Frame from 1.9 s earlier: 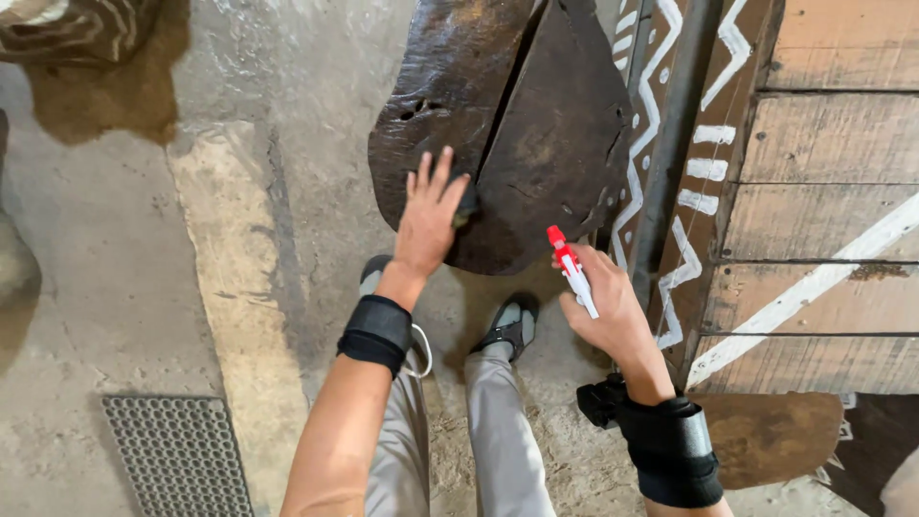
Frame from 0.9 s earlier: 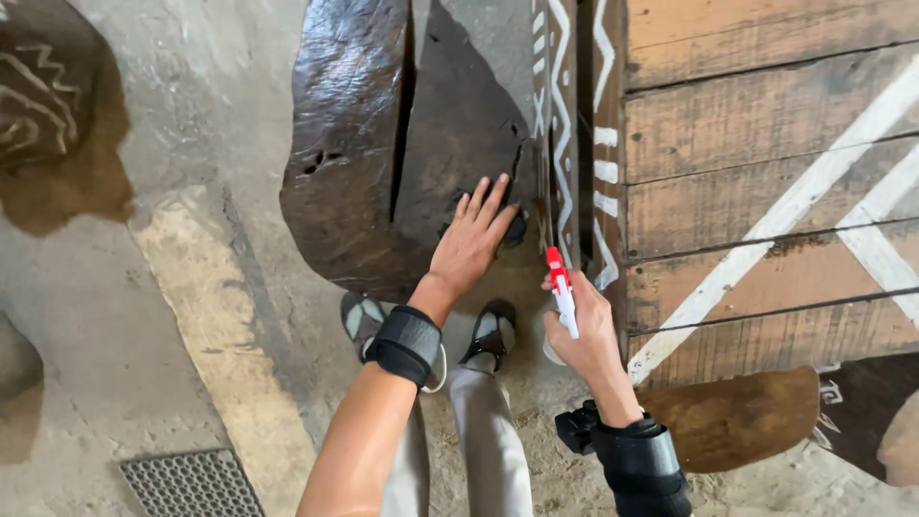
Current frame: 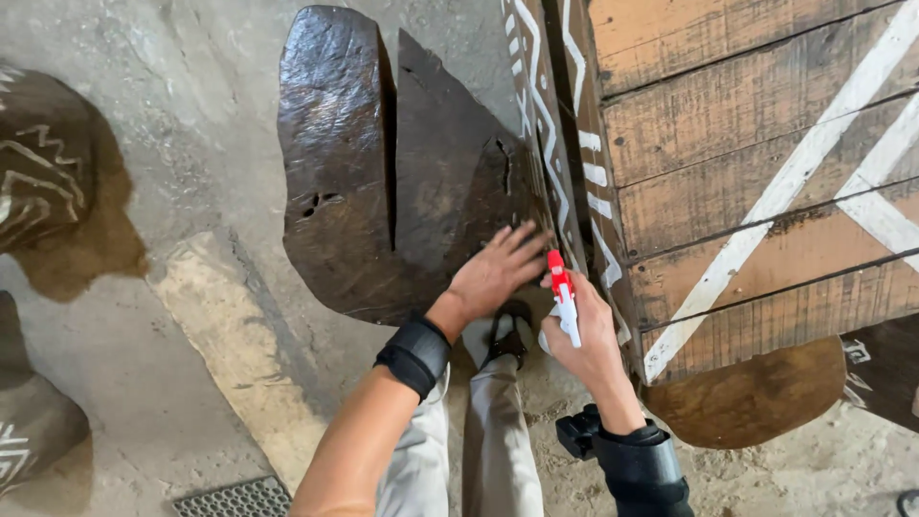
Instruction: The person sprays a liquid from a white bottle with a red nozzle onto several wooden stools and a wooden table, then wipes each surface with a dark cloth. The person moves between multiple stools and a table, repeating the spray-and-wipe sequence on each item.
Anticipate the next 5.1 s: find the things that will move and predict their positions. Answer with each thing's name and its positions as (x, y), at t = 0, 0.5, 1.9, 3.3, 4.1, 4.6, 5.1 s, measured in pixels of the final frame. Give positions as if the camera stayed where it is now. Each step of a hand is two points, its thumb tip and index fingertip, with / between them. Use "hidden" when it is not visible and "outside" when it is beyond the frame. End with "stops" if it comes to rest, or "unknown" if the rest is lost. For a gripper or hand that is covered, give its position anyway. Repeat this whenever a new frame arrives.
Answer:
white spray bottle with red nozzle: (564, 300) (516, 243) (518, 226) (439, 178) (486, 334) outside outside
dark green cloth: (526, 258) (438, 158) (449, 128) (368, 56) (397, 265) outside outside
left hand: (518, 279)/(545, 257) (424, 169)/(447, 138) (441, 139)/(461, 114) (342, 69)/(372, 26) (389, 286)/(397, 249) outside/(363, 483) outside
right hand: (556, 315)/(555, 276) (512, 264)/(510, 221) (510, 246)/(507, 202) (436, 200)/(428, 145) (485, 339)/(465, 294) outside outside

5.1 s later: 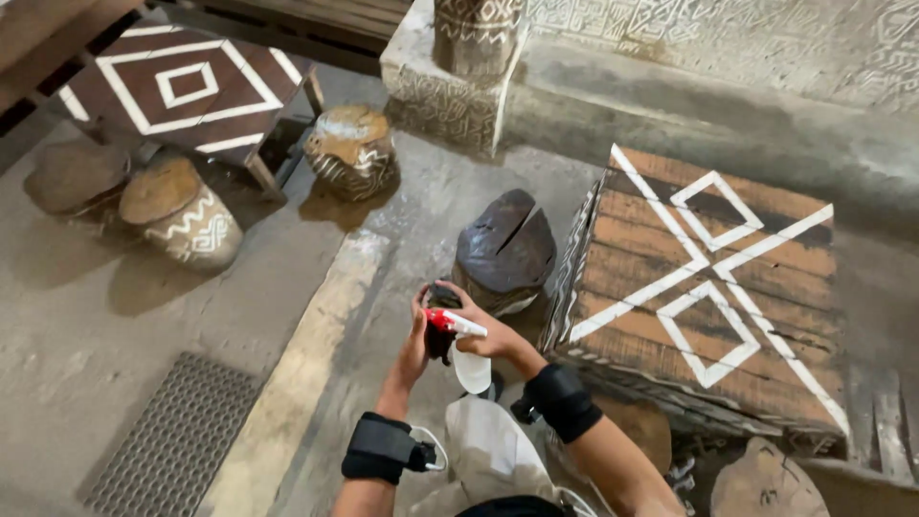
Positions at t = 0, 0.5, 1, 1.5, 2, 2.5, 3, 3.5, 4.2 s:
white spray bottle with red nozzle: (465, 337) (440, 396) (529, 449) (639, 496) (612, 473) (594, 456) (580, 458) (573, 446) (573, 457)
dark green cloth: (438, 316) (428, 389) (562, 443) (669, 422) (652, 434) (624, 412) (588, 439) (629, 402) (602, 448)
left hand: (417, 313)/(426, 289) (455, 420)/(398, 367) (561, 445)/(521, 416) (645, 493)/(631, 466) (617, 479)/(611, 467) (597, 462)/(593, 450) (582, 463)/(578, 450) (576, 451)/(571, 442) (576, 462)/(569, 451)
right hand: (463, 348)/(427, 313) (431, 407)/(412, 367) (573, 491)/(537, 403) (676, 426)/(682, 388) (658, 438)/(654, 416) (618, 421)/(629, 397) (585, 463)/(575, 439) (623, 415)/(625, 393) (612, 472)/(592, 457)

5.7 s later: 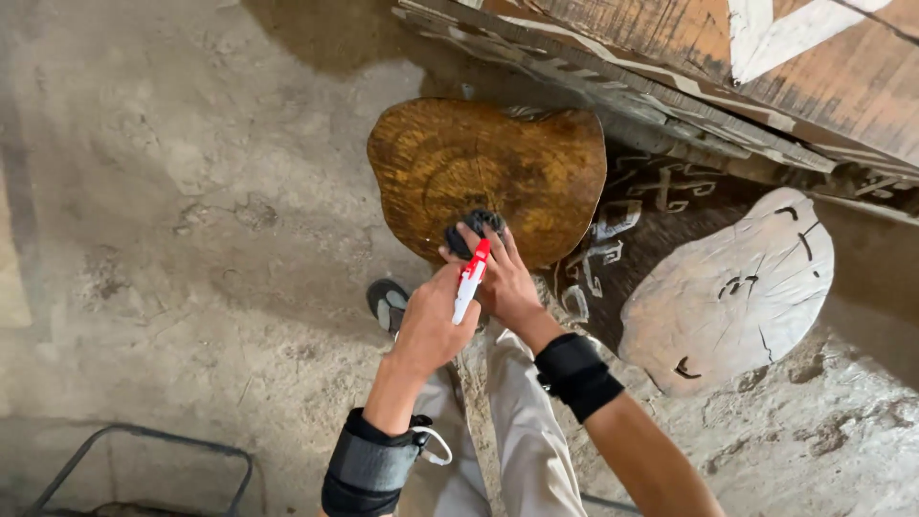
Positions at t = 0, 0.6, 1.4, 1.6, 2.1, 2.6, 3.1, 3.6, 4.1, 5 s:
white spray bottle with red nozzle: (470, 284) (496, 266) (423, 241) (380, 247) (321, 263) (309, 267) (361, 300) (420, 326) (564, 381) (628, 411)
dark green cloth: (475, 233) (583, 105) (575, 116) (532, 108) (469, 174) (387, 184) (477, 125) (560, 219) (731, 246) (751, 271)
left hand: (470, 296)/(466, 268) (498, 284)/(496, 258) (428, 259)/(420, 243) (385, 264)/(380, 246) (324, 277)/(319, 249) (309, 283)/(306, 252) (362, 315)/(357, 292) (425, 341)/(418, 315) (570, 384)/(561, 363) (633, 419)/(625, 400)
right hand: (472, 271)/(450, 239) (553, 144)/(550, 103) (542, 155)/(541, 110) (498, 139)/(512, 93) (476, 220)/(444, 198) (396, 227)/(363, 207) (454, 168)/(441, 125) (554, 270)/(528, 237) (712, 270)/(715, 238) (706, 272)/(735, 244)

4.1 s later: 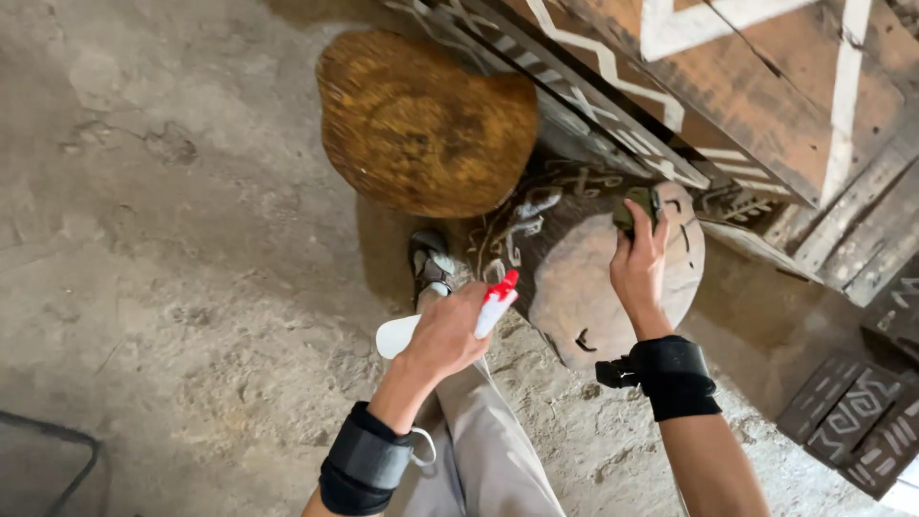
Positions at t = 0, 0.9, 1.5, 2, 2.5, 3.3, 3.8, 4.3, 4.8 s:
white spray bottle with red nozzle: (485, 313) (540, 362) (594, 368) (577, 378) (589, 381) (604, 424) (631, 439) (646, 446) (699, 376)
dark green cloth: (638, 211) (651, 252) (636, 245) (542, 297) (669, 255) (587, 345) (643, 326) (624, 347) (708, 265)
left hand: (490, 315)/(484, 296) (543, 370)/(537, 351) (599, 376)/(592, 357) (583, 386)/(578, 367) (594, 390)/(585, 376) (610, 434)/(597, 415) (637, 445)/(624, 428) (651, 455)/(635, 437) (706, 383)/(693, 373)
right hand: (621, 234)/(626, 201) (616, 251)/(640, 224) (628, 272)/(618, 247) (552, 332)/(526, 318) (673, 281)/(653, 262) (608, 369)/(581, 367) (648, 345)/(623, 342) (649, 363)/(627, 367) (723, 285)/(693, 282)

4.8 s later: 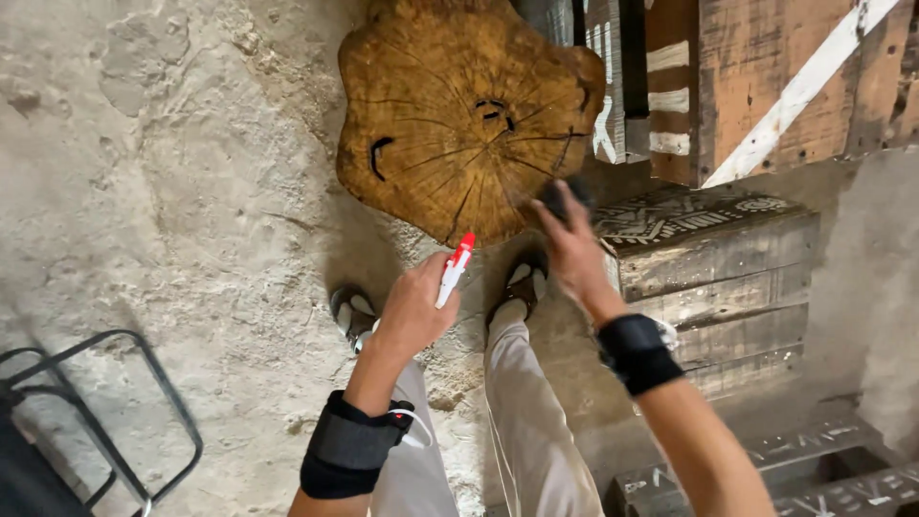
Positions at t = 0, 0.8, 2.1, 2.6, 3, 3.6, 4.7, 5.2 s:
white spray bottle with red nozzle: (454, 273) (503, 236) (446, 228) (424, 228) (395, 226) (354, 241) outside hidden
dark green cloth: (561, 200) (577, 115) (540, 181) (512, 36) (493, 138) (356, 117) (712, 338) hidden
left hand: (454, 287)/(452, 265) (506, 250)/(500, 216) (452, 243)/(439, 209) (429, 238)/(421, 208) (403, 238)/(394, 207) (364, 252)/(350, 224) outside unknown
right hand: (557, 239)/(534, 204) (579, 158)/(544, 124) (547, 220)/(506, 208) (485, 67)/(484, 9) (506, 187)/(466, 149) (355, 179)/(318, 142) (712, 368)/(679, 305) unknown

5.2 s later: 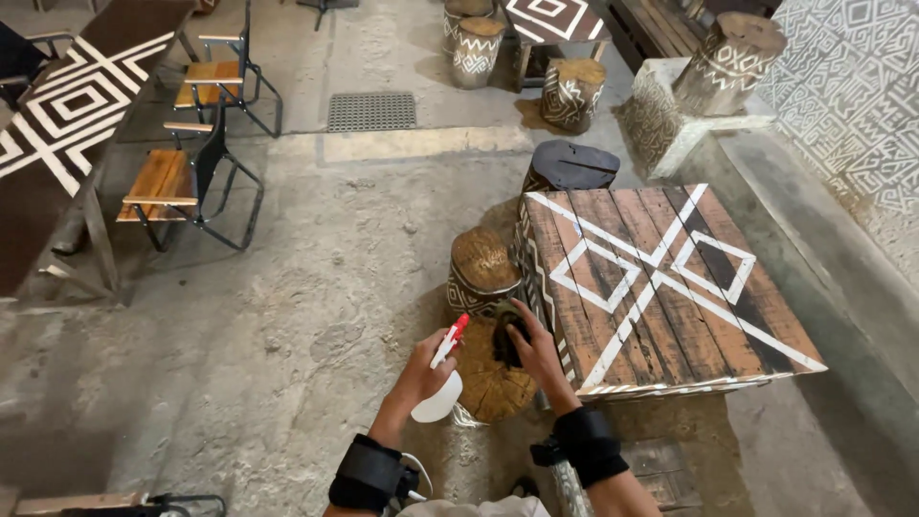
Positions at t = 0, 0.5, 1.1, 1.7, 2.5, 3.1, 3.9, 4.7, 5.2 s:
white spray bottle with red nozzle: (444, 359) (421, 334) (538, 408) (656, 483) outside outside outside (905, 298) (890, 248)
dark green cloth: (508, 336) (431, 318) (541, 373) (635, 434) (727, 495) outside outside outside outside
left hand: (451, 357)/(459, 339) (440, 331)/(431, 307) (546, 471)/(530, 371) (624, 475)/(614, 434) outside/(710, 507) outside outside (912, 299)/(898, 282) (894, 249)/(887, 234)
right hand: (509, 328)/(512, 300) (424, 363)/(436, 294) (519, 405)/(534, 365) (643, 478)/(638, 440) outside/(721, 507) outside outside outside outside/(915, 201)

